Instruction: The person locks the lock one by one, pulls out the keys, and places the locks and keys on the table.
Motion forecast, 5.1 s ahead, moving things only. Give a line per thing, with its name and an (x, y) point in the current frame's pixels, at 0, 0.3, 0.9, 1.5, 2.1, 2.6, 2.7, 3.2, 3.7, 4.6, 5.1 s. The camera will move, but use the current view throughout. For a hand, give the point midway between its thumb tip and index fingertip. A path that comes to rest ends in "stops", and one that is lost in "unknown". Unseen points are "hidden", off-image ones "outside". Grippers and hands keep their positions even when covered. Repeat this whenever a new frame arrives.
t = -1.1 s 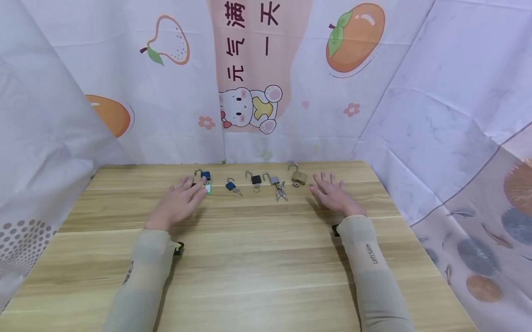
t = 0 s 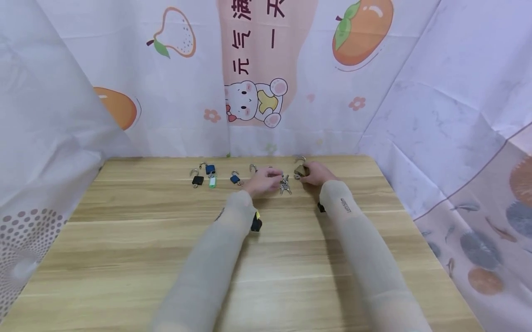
brass padlock: (301, 171) (300, 171) (299, 173) (281, 166) (254, 183) (251, 185) (250, 185) (249, 185) (257, 200) (254, 202) (249, 195)
single silver key: (297, 177) (296, 178) hidden hidden (253, 194) (250, 195) (250, 195) (248, 196) (251, 210) (247, 211) (243, 204)
left hand: (287, 175) (298, 179) (298, 175) (284, 168) (257, 185) (255, 187) (255, 187) (252, 188) (258, 203) (256, 204) (252, 198)
right hand: (307, 177) (304, 175) (302, 176) (283, 167) (257, 183) (254, 186) (254, 186) (257, 179) stops

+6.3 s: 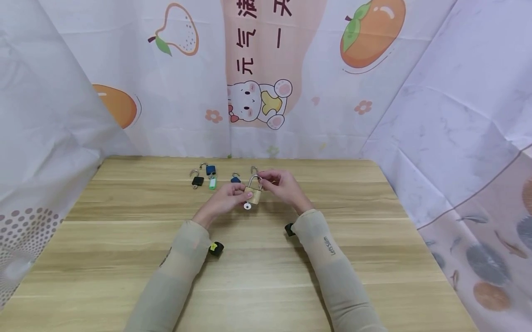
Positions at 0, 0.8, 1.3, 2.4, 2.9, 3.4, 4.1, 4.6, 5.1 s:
brass padlock: (253, 196) (254, 194) (254, 192) (250, 189) (250, 189) (249, 187) (249, 182) stops
single silver key: (248, 206) (248, 204) (249, 203) (248, 199) (249, 199) (247, 196) stops
left hand: (256, 195) (256, 190) (256, 190) (250, 188) (250, 188) (248, 186) (251, 195) stops
right hand: (262, 179) (262, 181) (261, 180) (255, 188) (255, 188) (255, 188) (256, 182) stops

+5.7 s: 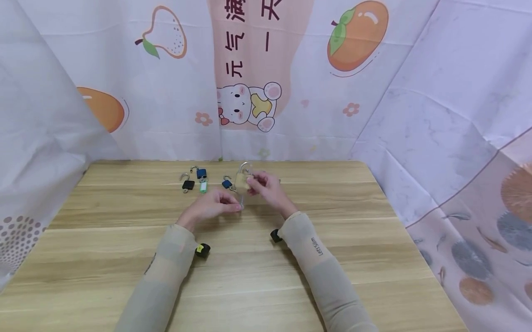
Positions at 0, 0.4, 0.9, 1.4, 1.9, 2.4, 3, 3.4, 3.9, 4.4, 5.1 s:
brass padlock: (244, 181) (248, 178) (247, 181) (244, 185) (242, 188) (238, 190) (223, 196) (218, 200) stops
single silver key: (242, 203) (239, 202) (220, 209) (219, 216) (218, 215) (216, 218) stops
left hand: (244, 207) (243, 209) (220, 217) (218, 224) (216, 225) (217, 223) (220, 197) (216, 204) (217, 206) (217, 207) (215, 202)
right hand: (250, 181) (254, 177) (253, 180) (250, 184) (248, 186) (244, 189) (227, 195) (226, 200) stops

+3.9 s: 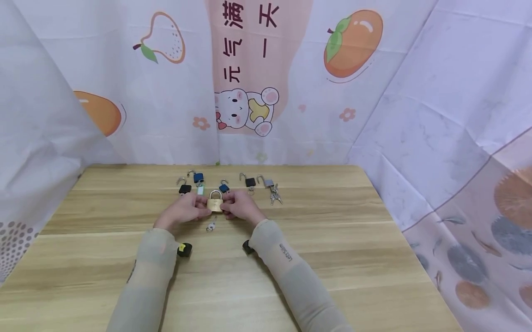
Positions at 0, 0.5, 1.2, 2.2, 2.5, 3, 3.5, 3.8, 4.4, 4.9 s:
larger blue padlock: (198, 177) (198, 177) (198, 177) (198, 177) (200, 176) (204, 177) (211, 174) (222, 176) (239, 190) (243, 195)
key with green tag: (200, 189) (200, 189) (200, 189) (200, 189) (201, 188) (204, 190) (208, 191) (217, 190) (235, 208) (239, 210)
left hand: (214, 209) (214, 211) (213, 206) (196, 176) (199, 176) (204, 174) (212, 170) (223, 173) (241, 188) (245, 193)
right hand: (223, 204) (222, 204) (223, 204) (213, 173) (210, 174) (215, 177) (221, 172) (231, 173) (248, 175) (246, 179)

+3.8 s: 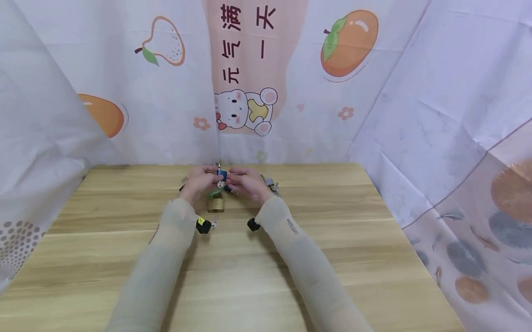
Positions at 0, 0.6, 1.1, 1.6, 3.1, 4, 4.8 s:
larger blue padlock: (222, 175) (239, 189) (243, 194) stops
key with green tag: (218, 189) (235, 206) (239, 208) (239, 208) (242, 205) stops
left hand: (224, 173) (241, 187) (246, 192) stops
right hand: (232, 173) (248, 174) (246, 178) (246, 178) (250, 175) (248, 180) (248, 184)

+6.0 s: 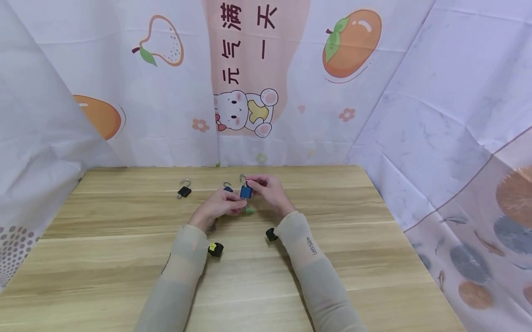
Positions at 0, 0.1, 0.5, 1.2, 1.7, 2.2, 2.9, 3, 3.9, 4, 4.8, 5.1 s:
larger blue padlock: (246, 192) (246, 192) (243, 188) (243, 187) (244, 187) (244, 187) (250, 181) (249, 180) (246, 186) (246, 186) (246, 192) (246, 197)
key with green tag: (248, 208) (246, 214) (242, 206) (245, 207) (245, 207) (247, 207) (243, 211) (245, 207) (244, 227) (245, 230) stops
left hand: (250, 204) (250, 204) (247, 198) (249, 199) (249, 199) (250, 200) (249, 206) (250, 203) (248, 215) (247, 216) (247, 204) (246, 200)
right hand: (251, 180) (251, 180) (247, 181) (246, 184) (247, 183) (246, 183) (251, 177) (253, 176) (249, 183) (249, 183) (248, 188) (247, 191)

